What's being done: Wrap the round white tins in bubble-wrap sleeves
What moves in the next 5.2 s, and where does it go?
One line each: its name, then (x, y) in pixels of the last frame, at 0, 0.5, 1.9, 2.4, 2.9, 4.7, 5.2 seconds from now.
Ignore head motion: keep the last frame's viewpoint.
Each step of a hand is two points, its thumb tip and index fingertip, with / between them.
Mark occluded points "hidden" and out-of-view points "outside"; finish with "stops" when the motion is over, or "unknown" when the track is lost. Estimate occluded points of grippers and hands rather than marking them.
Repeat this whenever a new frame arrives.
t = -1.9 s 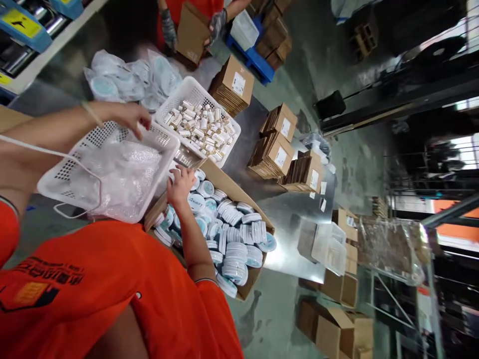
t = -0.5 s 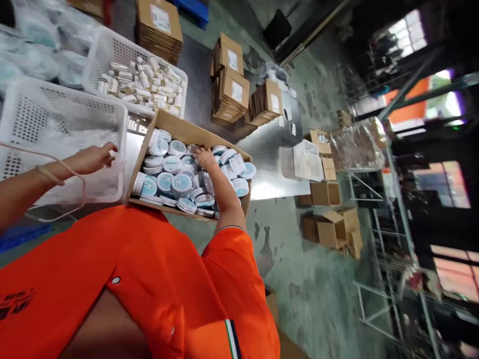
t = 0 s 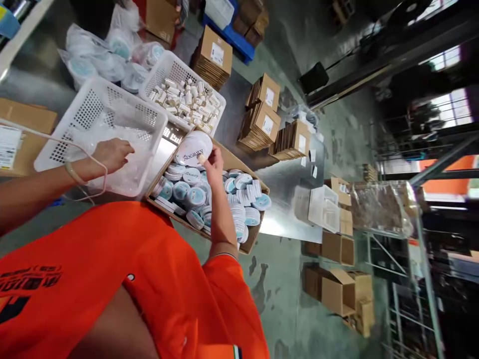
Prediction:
stack of round white tins: (194, 150) (140, 136) (136, 135) (144, 123) (138, 42) hidden hidden
bubble-wrap sleeve: (129, 160) (130, 154) (134, 141) (139, 120) (136, 44) hidden hidden
stack of round white tins: hidden hidden hidden hidden hidden (245, 182) (240, 162)
left hand: (127, 159)/(132, 155) (131, 152)/(131, 144) (126, 127)/(127, 128) (116, 104)/(121, 97) (133, 44)/(138, 34) unknown
right hand: (197, 152)/(203, 146) (138, 144)/(151, 131) (146, 138)/(142, 134) (153, 138)/(155, 126) (158, 145)/(157, 144) (247, 184)/(260, 177) (237, 171)/(246, 168)

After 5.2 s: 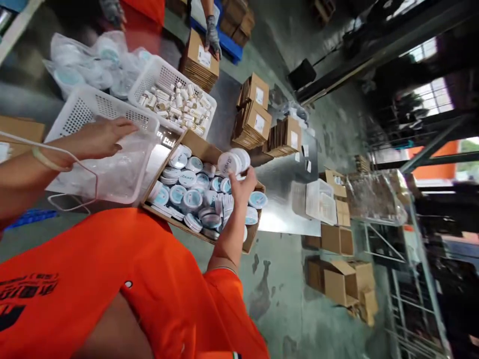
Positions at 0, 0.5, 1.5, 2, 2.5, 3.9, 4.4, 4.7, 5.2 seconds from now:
stack of round white tins: (234, 163) (138, 133) (142, 119) (117, 57) hidden hidden hidden hidden hidden
bubble-wrap sleeve: (133, 145) (127, 152) (136, 118) (116, 55) hidden hidden hidden hidden hidden
stack of round white tins: hidden hidden hidden hidden hidden hidden hidden (199, 144) (139, 145)
left hand: (132, 146)/(137, 132) (132, 145)/(134, 132) (126, 104)/(131, 97) (102, 39)/(107, 37) (134, 143)/(127, 144) unknown
right hand: (231, 172)/(239, 168) (141, 149)/(152, 129) (150, 132)/(158, 117) (160, 151)/(160, 143) (158, 149)/(159, 144) (233, 197)/(240, 196) unknown

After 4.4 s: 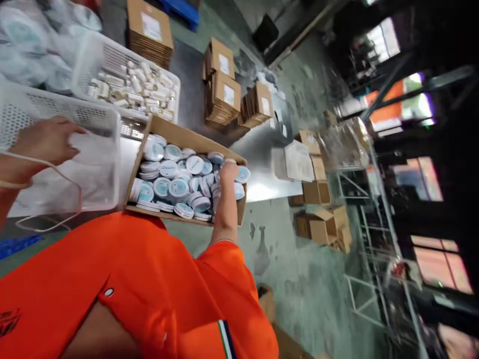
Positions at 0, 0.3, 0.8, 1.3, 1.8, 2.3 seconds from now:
stack of round white tins: hidden (168, 131) (101, 145) (102, 134) (66, 90) (19, 31)
bubble-wrap sleeve: hidden (95, 152) (97, 152) (98, 138) (65, 93) (25, 37)

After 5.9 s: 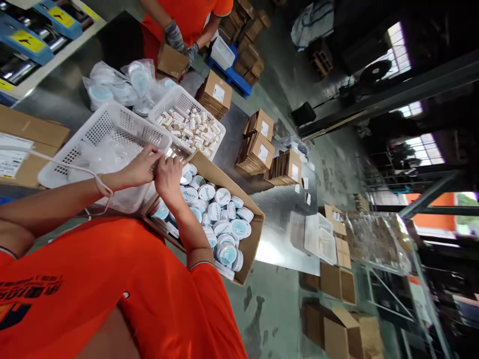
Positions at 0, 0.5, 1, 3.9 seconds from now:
stack of round white tins: (158, 165) (141, 80) (142, 81) hidden
bubble-wrap sleeve: (153, 168) (139, 85) (143, 81) hidden
left hand: (156, 175)/(163, 158) (132, 87)/(134, 72) (137, 118)/(136, 115) (131, 159)/(137, 149)

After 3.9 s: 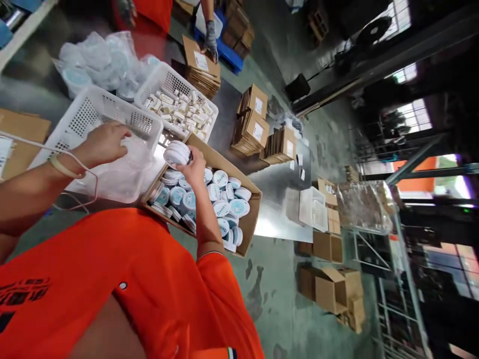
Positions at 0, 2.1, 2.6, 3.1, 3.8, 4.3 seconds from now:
stack of round white tins: hidden (150, 149) (131, 162) (128, 157) (109, 122) (99, 53)
bubble-wrap sleeve: (132, 150) (132, 161) (126, 170) (124, 165) (108, 115) (97, 51)
left hand: (123, 146)/(128, 135) (128, 143)/(128, 151) (118, 148)/(123, 149) (116, 147)/(121, 148) (96, 75)/(104, 78) (103, 47)/(101, 49)

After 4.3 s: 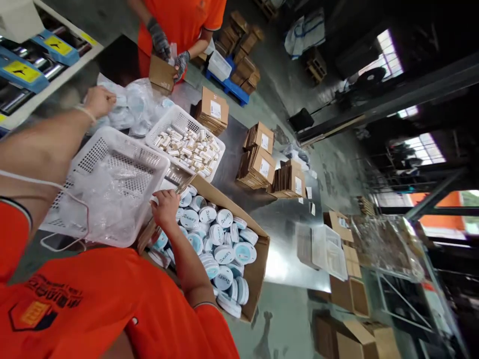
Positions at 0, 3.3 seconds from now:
left hand: (122, 100)/(120, 100) (129, 202)/(132, 187)

